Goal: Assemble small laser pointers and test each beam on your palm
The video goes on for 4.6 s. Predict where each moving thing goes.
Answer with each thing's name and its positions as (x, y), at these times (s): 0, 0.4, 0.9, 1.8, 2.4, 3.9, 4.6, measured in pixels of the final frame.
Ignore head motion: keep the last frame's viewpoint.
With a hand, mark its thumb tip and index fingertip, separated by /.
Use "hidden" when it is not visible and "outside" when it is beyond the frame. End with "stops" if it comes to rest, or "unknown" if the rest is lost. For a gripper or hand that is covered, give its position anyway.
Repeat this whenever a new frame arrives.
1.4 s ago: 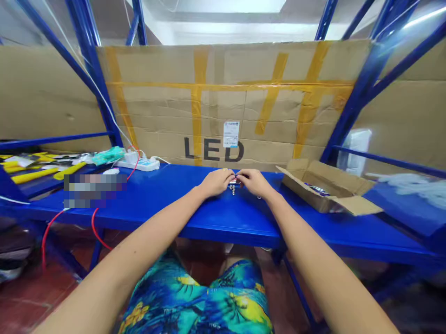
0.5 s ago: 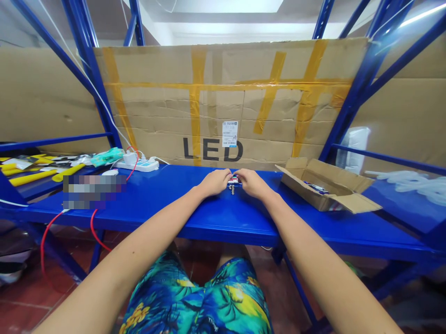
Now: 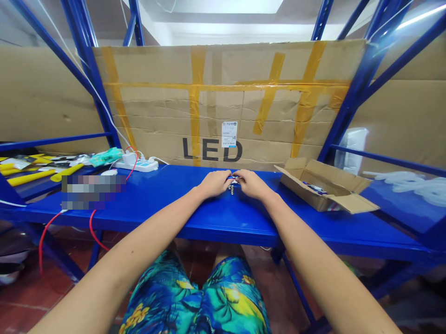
left hand: (233, 179)/(230, 180) (234, 179)/(231, 180) (234, 179)/(233, 179) (218, 152)/(231, 164) (209, 149)/(228, 158) stops
right hand: (238, 178)/(231, 177) (239, 178)/(237, 185) (238, 177)/(236, 184) (238, 174)/(239, 179) (239, 173)/(239, 178) (239, 173)/(234, 176) (238, 172)/(234, 175)

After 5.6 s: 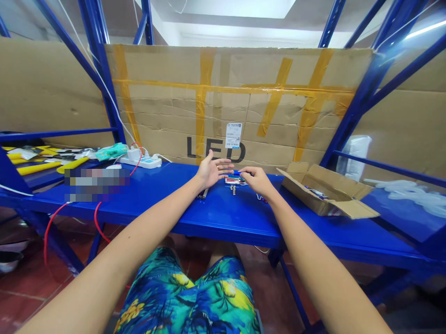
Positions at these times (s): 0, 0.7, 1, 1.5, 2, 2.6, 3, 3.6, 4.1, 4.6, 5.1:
silver laser pointer: (206, 193) (206, 193) (206, 193) (206, 193) (206, 193) (206, 193) (206, 193) (206, 193) (206, 193) (206, 193) (216, 189)
left hand: (211, 149)/(231, 161) (211, 149)/(231, 162) (211, 148)/(231, 162) (213, 148)/(231, 162) (213, 149)/(231, 162) (233, 173)/(234, 168) (231, 172)/(233, 171) (229, 177)/(232, 177) (227, 175)/(228, 174) (205, 186)/(207, 185) (214, 191)/(213, 189)
right hand: (241, 173)/(236, 175) (243, 172)/(240, 175) (242, 173)/(239, 175) (241, 172)/(238, 174) (241, 172)/(238, 175) (241, 174)/(237, 170) (243, 174)/(241, 173) (240, 176)/(239, 178) (242, 174)/(239, 175) (214, 192)/(205, 190) (218, 202)/(222, 201)

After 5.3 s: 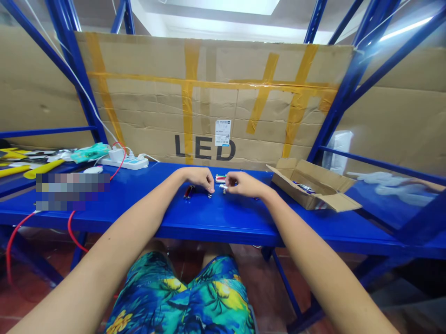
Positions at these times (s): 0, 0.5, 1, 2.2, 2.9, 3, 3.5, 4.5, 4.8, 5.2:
silver laser pointer: (226, 185) (234, 176) (235, 175) (234, 182) (232, 182) (232, 181) (234, 175) stops
small button battery: hidden (225, 193) (224, 193) (229, 181) hidden hidden hidden hidden hidden hidden
small button battery: hidden hidden hidden (225, 195) (226, 194) (228, 181) hidden hidden hidden hidden
left hand: (213, 192)/(211, 192) (225, 190)/(225, 192) (220, 189)/(226, 190) (225, 180)/(231, 183) (224, 192)/(227, 194) (228, 187)/(227, 188) (233, 180)/(231, 179) (232, 177)/(234, 177) stops
right hand: (228, 191)/(227, 187) (238, 179)/(235, 178) (238, 179)/(237, 177) (238, 188)/(233, 185) (240, 188)/(233, 185) (240, 186)/(233, 185) (237, 177)/(231, 178) (240, 175)/(233, 175) stops

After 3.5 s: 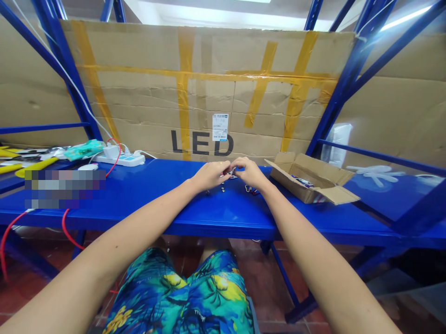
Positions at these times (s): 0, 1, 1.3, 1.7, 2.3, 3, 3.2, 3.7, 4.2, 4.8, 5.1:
left hand: (231, 176)/(228, 174) (229, 172)/(232, 172) (229, 172)/(230, 173) (229, 172)/(231, 173) (224, 168)/(229, 169) (231, 172)/(229, 172) (231, 171)/(233, 170) (231, 170)/(233, 171) (231, 171)/(233, 172) (226, 173)/(229, 174) (218, 186)/(225, 189)

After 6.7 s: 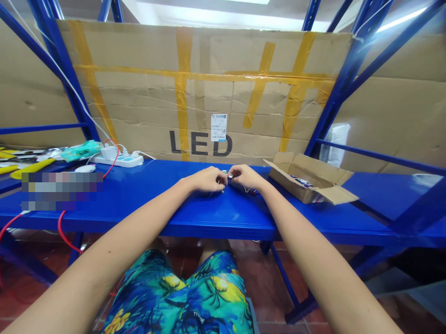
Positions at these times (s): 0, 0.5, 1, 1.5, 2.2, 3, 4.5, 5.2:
small silver end cap: (207, 194) (207, 194) (207, 194) (213, 184) (222, 172) (222, 173) (222, 172) hidden
left hand: (221, 186)/(226, 188) (225, 180)/(226, 181) (222, 178)/(225, 178) (212, 184)/(211, 185) (223, 172)/(224, 174) (225, 172)/(224, 174) stops
right hand: (235, 182)/(230, 179) (234, 183)/(229, 180) (233, 183)/(229, 180) (228, 180)/(226, 177) (226, 176)/(226, 172) stops

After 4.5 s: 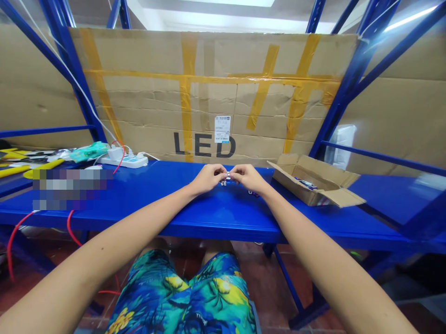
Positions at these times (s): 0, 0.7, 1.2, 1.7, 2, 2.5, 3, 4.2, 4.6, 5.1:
silver laser pointer: (229, 173) (230, 176) (239, 183) (235, 179) (231, 176) (232, 175) (233, 176) (218, 167) (223, 167) (228, 171)
metal keychain clip: hidden hidden hidden hidden hidden hidden hidden (250, 190) (238, 182) (233, 174)
left hand: (228, 175)/(228, 177) (230, 175)/(228, 179) (234, 180)/(232, 181) (233, 179)/(230, 182) (230, 177)/(228, 180) (230, 178)/(234, 180) (232, 180)/(235, 184) (219, 157)/(217, 157) (228, 170)/(227, 168) (232, 172)/(229, 175)
right hand: (229, 175)/(230, 178) (228, 178)/(232, 179) (232, 180)/(234, 182) (235, 185)/(235, 177) (229, 179)/(232, 178) (231, 179)/(234, 176) (236, 183)/(237, 180) (244, 188)/(252, 187) (238, 184)/(240, 186) (233, 173)/(236, 173)

